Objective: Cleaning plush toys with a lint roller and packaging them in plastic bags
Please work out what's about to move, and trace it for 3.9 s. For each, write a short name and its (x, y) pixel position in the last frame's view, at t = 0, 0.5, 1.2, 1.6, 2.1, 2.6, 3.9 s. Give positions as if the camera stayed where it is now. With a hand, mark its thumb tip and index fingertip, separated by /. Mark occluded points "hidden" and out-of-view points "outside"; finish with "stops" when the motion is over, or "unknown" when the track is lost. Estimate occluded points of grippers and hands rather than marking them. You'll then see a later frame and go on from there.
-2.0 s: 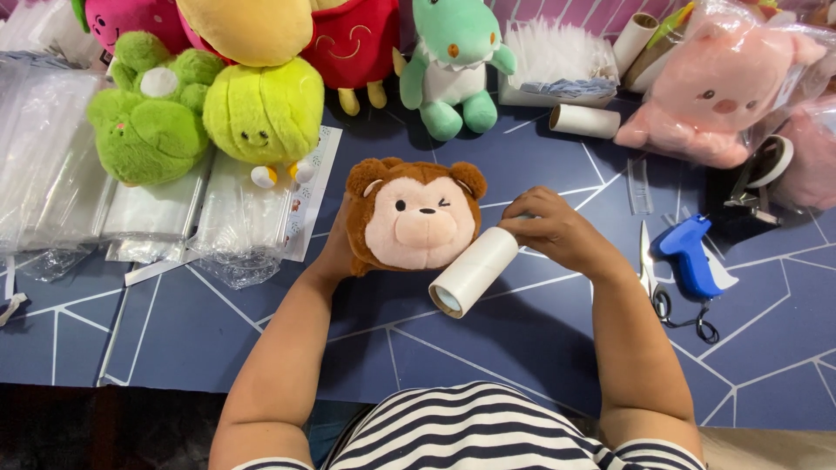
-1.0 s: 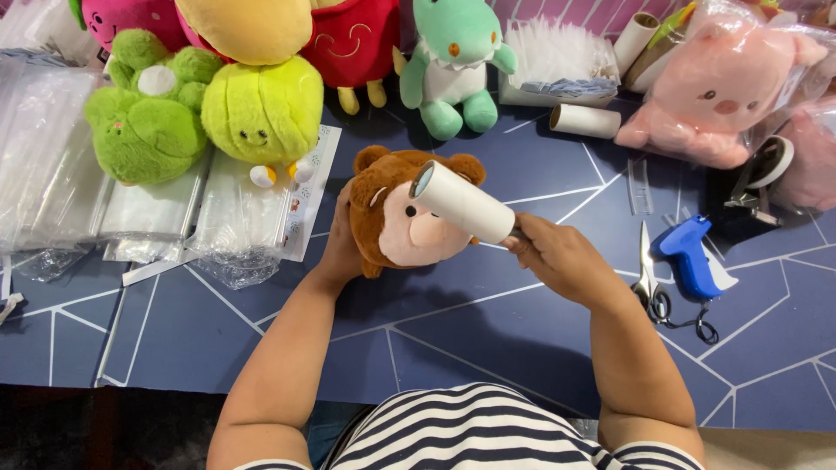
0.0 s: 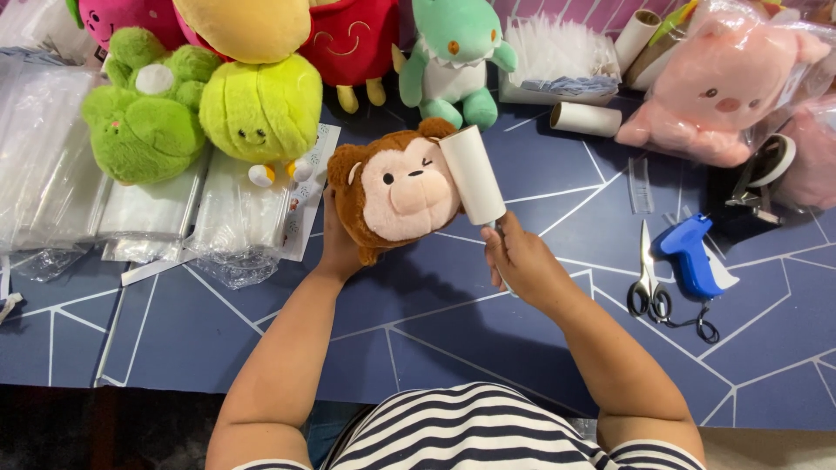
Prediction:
brown monkey plush toy: (398, 191) (414, 212) (419, 206) (410, 196) (407, 196) (413, 205) (398, 192)
lint roller with light blue handle: (474, 178) (483, 188) (439, 241) (414, 268) (440, 249) (459, 252) (477, 177)
left hand: (402, 240)/(348, 175) (407, 239)/(370, 186) (401, 218)/(372, 179) (405, 242)/(350, 172) (402, 250)/(363, 183) (398, 251)/(360, 184) (399, 234)/(345, 170)
right hand: (486, 228)/(490, 246) (530, 219)/(537, 204) (495, 262)/(495, 242) (470, 276)/(470, 259) (484, 236)/(475, 219) (503, 233)/(490, 216) (491, 230)/(484, 233)

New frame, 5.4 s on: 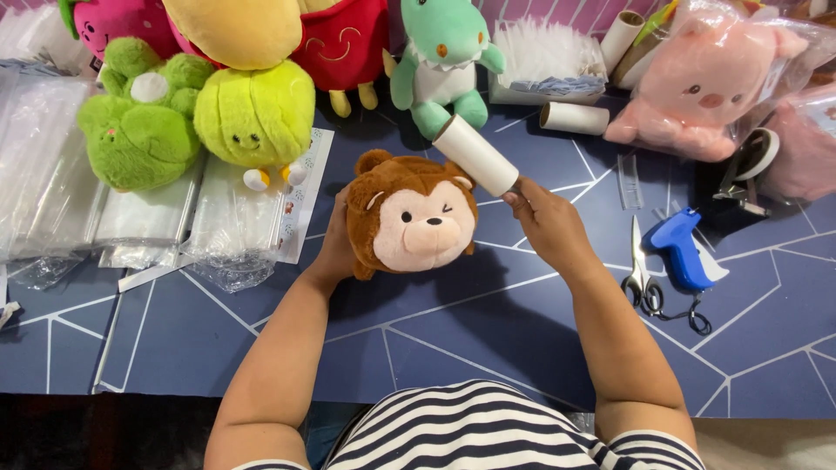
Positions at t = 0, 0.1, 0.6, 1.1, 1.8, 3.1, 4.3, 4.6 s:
brown monkey plush toy: (410, 214) (417, 220) (451, 257) (447, 251) (518, 344) (522, 347) (508, 335) (509, 333)
lint roller with light blue handle: (477, 157) (485, 153) (460, 242) (516, 177) (564, 273) (570, 240) (564, 234) (561, 234)
left hand: (404, 256)/(372, 192) (407, 258)/(376, 195) (436, 285)/(427, 228) (442, 283)/(432, 221) (476, 312)/(506, 290) (486, 333)/(492, 310) (459, 314)/(477, 293) (464, 312)/(476, 293)
right hand: (507, 196)/(511, 191) (516, 192)/(516, 189) (525, 217)/(508, 212) (561, 208)/(563, 197) (603, 299)/(605, 284) (600, 262)/(605, 241) (595, 254)/(600, 238) (593, 253)/(599, 238)

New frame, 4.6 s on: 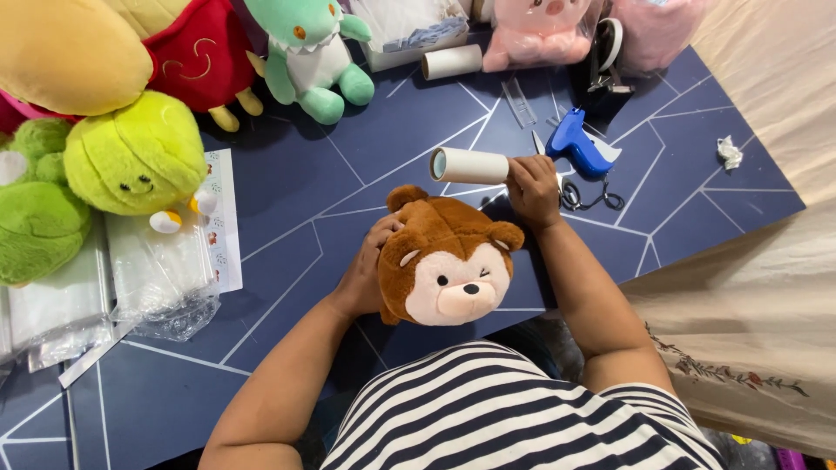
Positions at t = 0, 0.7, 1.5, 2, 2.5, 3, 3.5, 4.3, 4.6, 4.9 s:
brown monkey plush toy: (445, 258) (442, 259) (442, 254) (444, 258) (444, 259) (447, 261) (452, 266) (426, 232) (387, 203) (376, 197)
lint roller with light blue handle: (472, 166) (466, 167) (470, 166) (472, 161) (477, 154) (541, 137) (552, 154) (525, 153) (450, 108) (426, 125)
left hand: (400, 255)/(406, 237) (406, 262)/(404, 241) (405, 257)/(405, 237) (409, 261)/(407, 239) (409, 262)/(409, 239) (413, 271)/(406, 240) (419, 276)/(411, 242) (418, 270)/(378, 210) (384, 238)/(331, 192) (385, 242)/(316, 183)
right hand: (503, 172)/(504, 158) (498, 175)/(498, 159) (501, 175)/(499, 158) (502, 171)/(502, 155) (506, 167)/(509, 150) (571, 160)/(569, 143) (579, 175)/(579, 159) (558, 165)/(554, 149) (511, 118)/(501, 95) (485, 117)/(486, 102)

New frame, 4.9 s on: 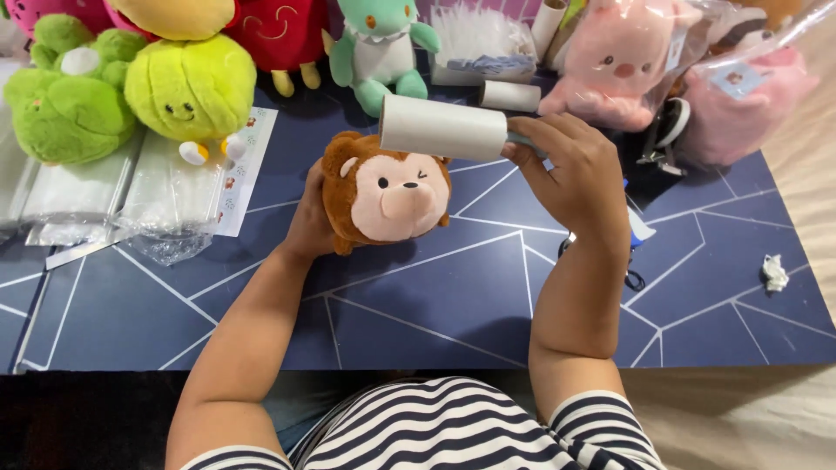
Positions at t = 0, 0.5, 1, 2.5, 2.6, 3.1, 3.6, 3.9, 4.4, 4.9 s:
lint roller with light blue handle: (445, 129) (437, 143) (414, 177) (403, 188) (406, 170) (410, 182) (407, 195) (407, 150) (397, 172) (398, 217)
left hand: (380, 237)/(333, 158) (375, 233)/(339, 163) (367, 221)/(341, 166) (360, 235)/(345, 179) (361, 237)/(346, 180) (363, 234)/(341, 173) (359, 228)/(339, 177) (358, 223)/(347, 173) (358, 227)/(344, 167) (362, 234)/(334, 164)
right hand: (504, 139)/(511, 125) (487, 149)/(497, 140) (464, 179)/(459, 164) (456, 193)/(450, 177) (458, 182)/(457, 168) (473, 191)/(462, 177) (470, 203)/(464, 182) (460, 167)/(463, 152) (454, 181)/(446, 166) (463, 212)/(457, 190)

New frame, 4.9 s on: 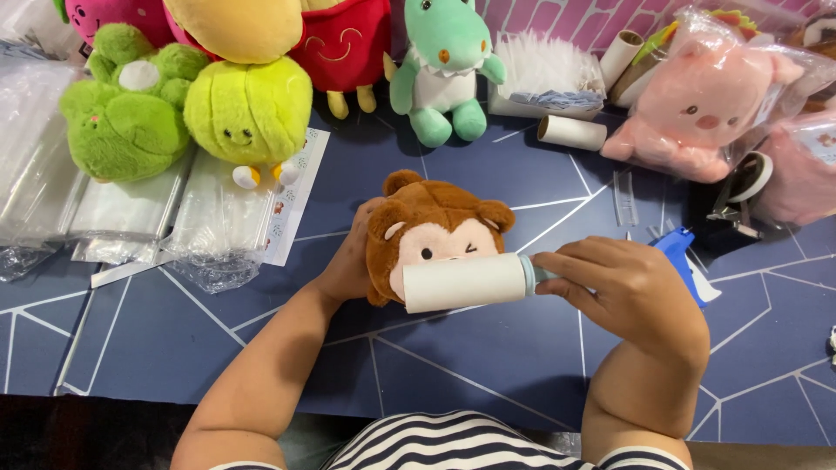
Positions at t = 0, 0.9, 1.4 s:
brown monkey plush toy: (434, 239) (409, 210) (417, 216)
lint roller with light blue handle: (466, 282) (474, 236) (572, 125)
left hand: (415, 282)/(395, 211) (406, 251)/(358, 198) (417, 257)/(367, 200)
right hand: (540, 286)/(536, 262) (544, 260)/(545, 236) (521, 225)/(535, 201)

